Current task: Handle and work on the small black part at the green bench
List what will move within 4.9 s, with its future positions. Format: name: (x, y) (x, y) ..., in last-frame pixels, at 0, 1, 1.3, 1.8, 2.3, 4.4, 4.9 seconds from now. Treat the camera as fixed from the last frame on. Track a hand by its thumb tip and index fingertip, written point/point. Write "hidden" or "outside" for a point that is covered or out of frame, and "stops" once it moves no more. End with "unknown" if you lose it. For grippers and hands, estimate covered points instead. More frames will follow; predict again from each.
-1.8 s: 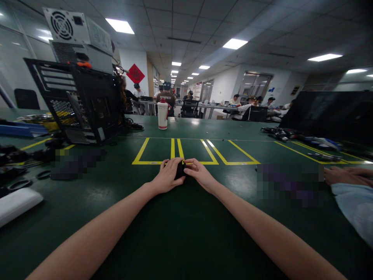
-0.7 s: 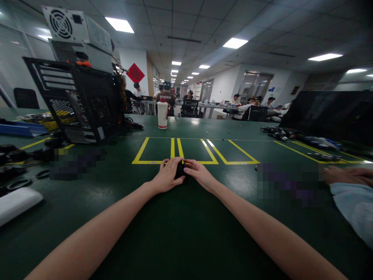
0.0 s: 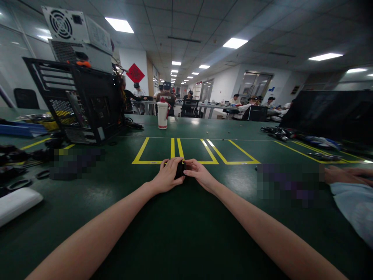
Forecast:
right hand: (186, 172)/(184, 163) (186, 173)/(185, 163) (186, 171)/(186, 163) (186, 171)/(186, 164) (186, 172)/(185, 164) (116, 245)/(121, 201) (181, 176)/(180, 170)

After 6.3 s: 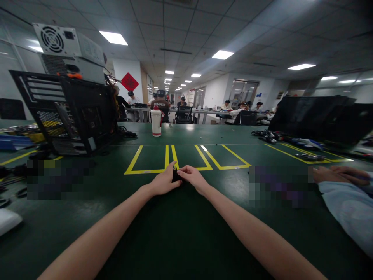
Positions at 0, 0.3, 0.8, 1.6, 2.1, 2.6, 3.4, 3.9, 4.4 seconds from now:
left hand: (181, 182)/(177, 162) (181, 182)/(175, 163) (177, 185)/(179, 165) (177, 189)/(178, 168) stops
right hand: (179, 172)/(179, 172) (181, 172)/(179, 170) (178, 179)/(178, 171) stops

